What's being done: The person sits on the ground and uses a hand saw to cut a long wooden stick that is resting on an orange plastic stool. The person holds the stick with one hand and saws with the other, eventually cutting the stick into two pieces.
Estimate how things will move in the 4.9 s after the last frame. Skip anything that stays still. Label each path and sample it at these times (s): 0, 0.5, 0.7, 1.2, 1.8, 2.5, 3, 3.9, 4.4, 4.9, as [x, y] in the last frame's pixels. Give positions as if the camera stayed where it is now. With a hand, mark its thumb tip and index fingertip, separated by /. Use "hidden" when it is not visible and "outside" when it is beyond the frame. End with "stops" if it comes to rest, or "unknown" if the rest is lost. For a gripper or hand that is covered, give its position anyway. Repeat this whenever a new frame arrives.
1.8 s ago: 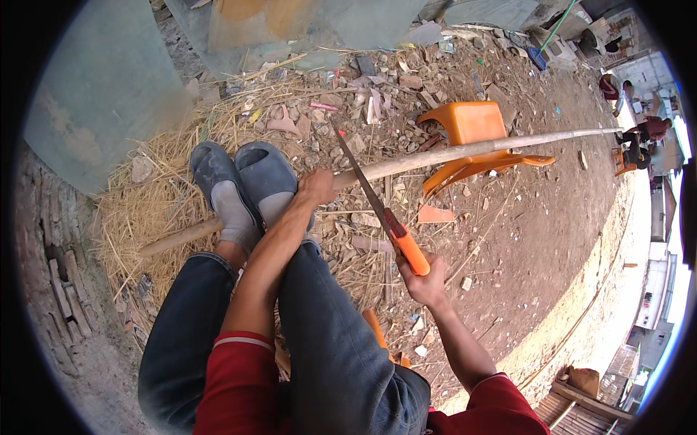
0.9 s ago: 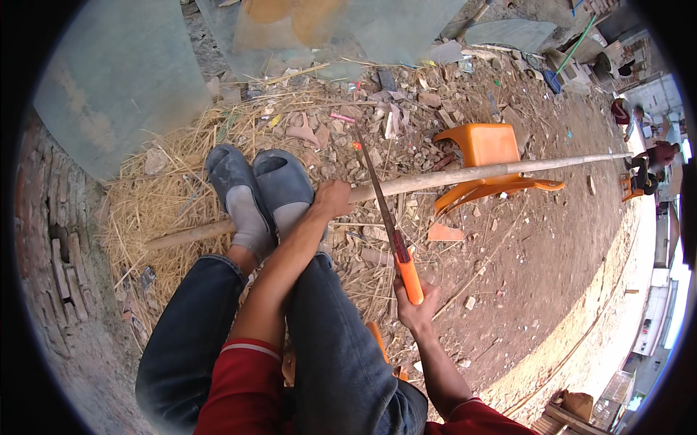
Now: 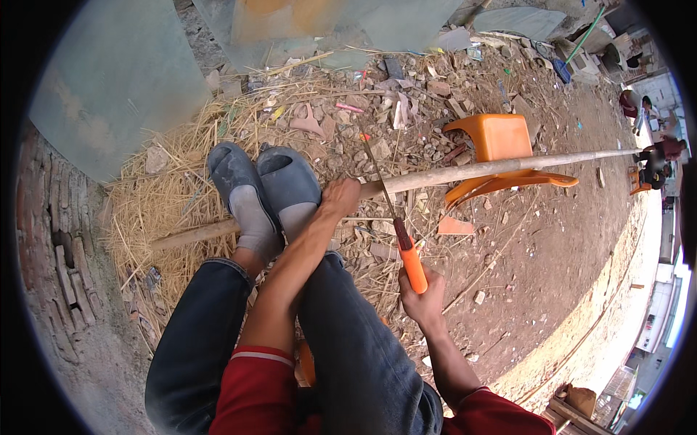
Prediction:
hand saw with orange handle: [396, 220] [428, 79] [414, 49] [420, 230] [407, 245] [398, 218] [405, 249] [415, 285] [417, 278] [422, 289]
long wooden stick: [441, 176] [442, 171] [408, 176] [437, 161] [439, 166] [437, 164] [439, 165] stops
left hand: [348, 201]/[349, 196] [357, 198]/[351, 182] [353, 200]/[349, 185] [351, 195]/[344, 179] [346, 195]/[345, 185] stops
right hand: [403, 273]/[403, 275] [453, 55]/[442, 67] [423, 163]/[423, 144] [426, 278]/[424, 272] [415, 295]/[416, 297] [408, 266]/[409, 273] [409, 303]/[411, 303] [417, 335]/[417, 343] stops

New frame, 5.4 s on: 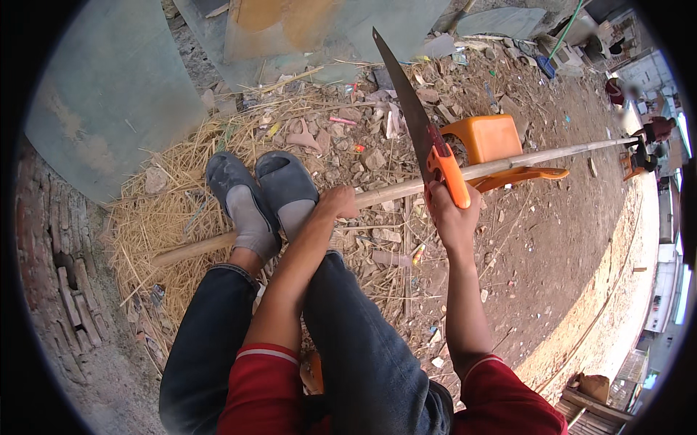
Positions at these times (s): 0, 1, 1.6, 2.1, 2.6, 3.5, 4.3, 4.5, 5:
hand saw with orange handle: [426, 136] [384, 204] [440, 184] [412, 281] [408, 221] [421, 191] [394, 257] [400, 252] [392, 247]
right hand: [436, 183]/[434, 191] [388, 253]/[391, 257] [443, 247]/[444, 244] [420, 344]/[419, 336] [427, 266]/[425, 261] [426, 221]/[428, 213] [399, 296]/[404, 291] [406, 291]/[412, 282] [397, 292]/[398, 290]

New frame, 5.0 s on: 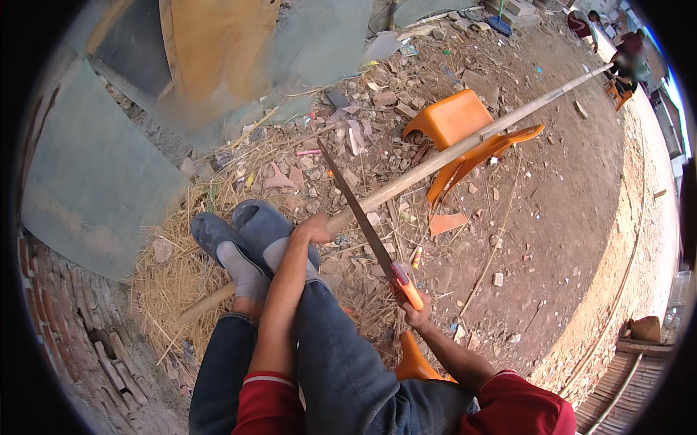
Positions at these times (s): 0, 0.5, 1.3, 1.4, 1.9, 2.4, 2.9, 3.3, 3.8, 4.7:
hand saw with orange handle: [386, 260] [395, 241] [380, 258] [380, 258] [376, 241] [405, 290] [420, 309] [369, 234] [355, 214] [386, 252]
left hand: [333, 241]/[325, 233] [337, 234]/[331, 222] stops
right hand: [401, 301]/[402, 299] [413, 297]/[419, 293] [400, 309]/[408, 309] [399, 310]/[406, 310] [400, 283]/[403, 284] [425, 343]/[425, 342] [434, 359]/[436, 359] [388, 275]/[393, 280] [376, 256]/[381, 260] [407, 300]/[411, 304]

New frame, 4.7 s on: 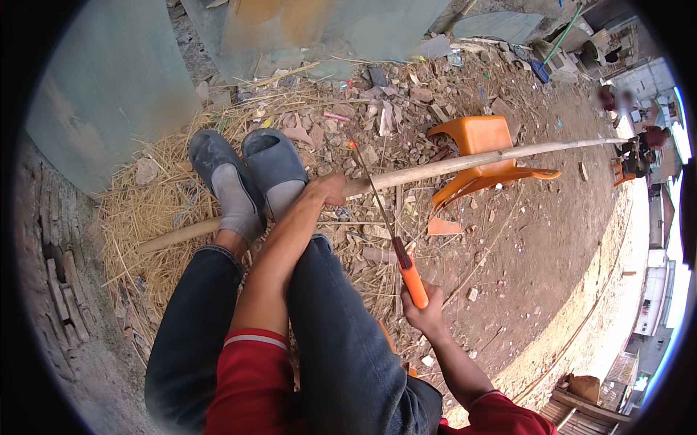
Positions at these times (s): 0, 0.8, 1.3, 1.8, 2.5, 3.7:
hand saw with orange handle: [394, 237] [387, 217] [374, 194] [389, 223] [411, 149] [400, 175]
right hand: [403, 289]/[405, 294] [400, 266]/[401, 271] [388, 234]/[391, 240] [398, 272]/[400, 277] [421, 218]/[421, 225] [415, 188]/[408, 179]

